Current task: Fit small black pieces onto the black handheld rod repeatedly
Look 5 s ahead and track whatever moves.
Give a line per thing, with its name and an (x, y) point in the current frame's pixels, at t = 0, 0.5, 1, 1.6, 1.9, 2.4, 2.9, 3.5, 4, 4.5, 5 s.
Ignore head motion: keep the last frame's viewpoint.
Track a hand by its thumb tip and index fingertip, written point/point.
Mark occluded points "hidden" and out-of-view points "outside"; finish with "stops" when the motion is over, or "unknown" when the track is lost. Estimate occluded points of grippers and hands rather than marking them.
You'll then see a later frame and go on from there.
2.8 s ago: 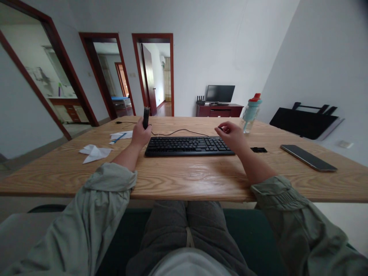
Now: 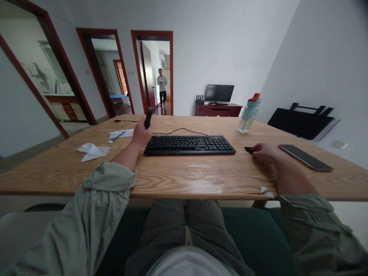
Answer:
black handheld rod tool: (148, 117) (151, 117) (200, 131) (209, 130) (209, 132) (210, 130) (209, 128) (207, 128) (204, 129) (209, 133) (209, 134)
left hand: (151, 127)/(150, 126) (155, 127)/(154, 125) (192, 144)/(195, 137) (193, 148)/(194, 147) (193, 149)/(193, 148) (198, 151)/(197, 144) (196, 148)/(195, 147) (197, 149)/(198, 144) (197, 148)/(197, 148) stops
right hand: (254, 155)/(252, 152) (244, 145)/(244, 144) (191, 135)/(194, 139) (201, 133)/(205, 137) (202, 134)/(206, 137) (203, 133)/(208, 138) (200, 131)/(205, 136) (199, 131)/(201, 136) (198, 135)/(200, 138) (198, 142)/(198, 144) (197, 147)/(200, 148)

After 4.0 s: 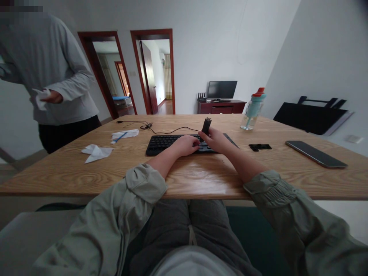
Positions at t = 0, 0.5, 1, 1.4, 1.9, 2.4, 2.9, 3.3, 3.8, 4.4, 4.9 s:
black handheld rod tool: (206, 127) (211, 131) (211, 132) (211, 132) (211, 132) (211, 132) (211, 131) (212, 133) (213, 136) (212, 138) (211, 139)
right hand: (199, 133)/(202, 137) (200, 141)/(200, 143) (199, 146)/(202, 147) (198, 145)/(202, 147) (197, 145)/(201, 146) (198, 144)/(202, 145) (198, 144)/(200, 146) (198, 144)/(200, 147) (198, 145)/(200, 144) stops

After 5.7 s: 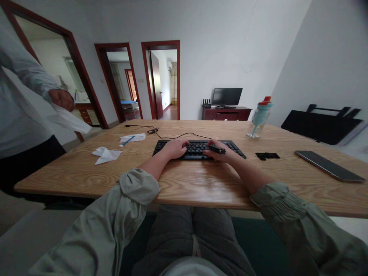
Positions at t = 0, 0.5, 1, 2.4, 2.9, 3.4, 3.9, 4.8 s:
white wipe sheet: hidden hidden hidden (95, 175) (106, 167) (82, 162) (106, 155) (103, 152)
left hand: (185, 148)/(190, 146) (194, 151)/(198, 149) (206, 155)/(204, 155) (200, 153)/(202, 154) (113, 173)/(112, 168) (71, 162)/(72, 158) (106, 152)/(106, 151) (104, 153)/(104, 147)

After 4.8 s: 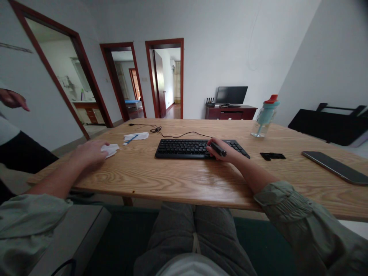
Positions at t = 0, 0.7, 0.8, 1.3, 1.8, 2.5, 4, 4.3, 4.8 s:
black handheld rod tool: (218, 150) (221, 152) (222, 152) (223, 150) (225, 148) (228, 151) (225, 140) (230, 142) (226, 139)
left hand: (109, 150)/(109, 145) (207, 154)/(207, 155) (205, 154)/(206, 155) (209, 154)/(208, 155) stops
right hand: (207, 148)/(209, 147) (208, 150)/(211, 147) (210, 150)/(212, 148) (210, 150)/(211, 148) (214, 150)/(213, 140) (213, 152)/(211, 143) (212, 140)/(217, 142) (215, 148)/(220, 147) (214, 146)/(219, 144)

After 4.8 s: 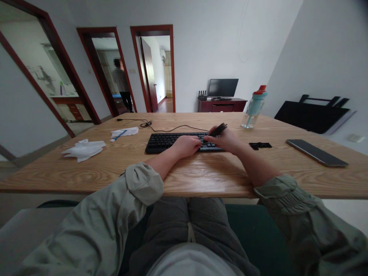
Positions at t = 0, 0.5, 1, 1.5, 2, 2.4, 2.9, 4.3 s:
black handheld rod tool: (217, 131) (216, 131) (212, 130) (211, 131) (207, 128) (207, 128) (202, 127) (209, 131)
left hand: (200, 147)/(199, 148) (200, 146)/(199, 148) (200, 145)/(198, 146) (204, 138)/(202, 132) (205, 135)/(201, 132) (207, 135)/(202, 133) (204, 132)/(199, 133) (212, 136)/(205, 133)
right hand: (204, 138)/(210, 136) (203, 135)/(208, 133) (199, 133)/(204, 132) (201, 136)/(203, 134) (203, 145)/(201, 146) (204, 144)/(201, 145) (202, 143)/(199, 145) (206, 144)/(203, 144)

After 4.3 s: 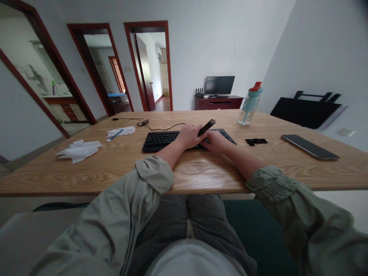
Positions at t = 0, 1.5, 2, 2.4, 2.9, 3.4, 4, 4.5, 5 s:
black handheld rod tool: (206, 128) (204, 130) (208, 128) (210, 129) (211, 128) (210, 129) (209, 128) (215, 127) (209, 127)
left hand: (208, 134)/(202, 131) (199, 138)/(201, 132) (199, 140)/(199, 131) (195, 143)/(194, 143) (194, 143)/(196, 144) (194, 143)/(195, 144) (197, 143)/(196, 145) (201, 142)/(201, 144) (197, 144)/(197, 147)
right hand: (203, 142)/(200, 141) (201, 135)/(200, 131) (207, 125)/(207, 129) (207, 125)/(212, 134) (208, 124)/(213, 133) (208, 125)/(209, 130) (206, 126)/(207, 129) (202, 134)/(205, 137) (199, 137)/(202, 138)

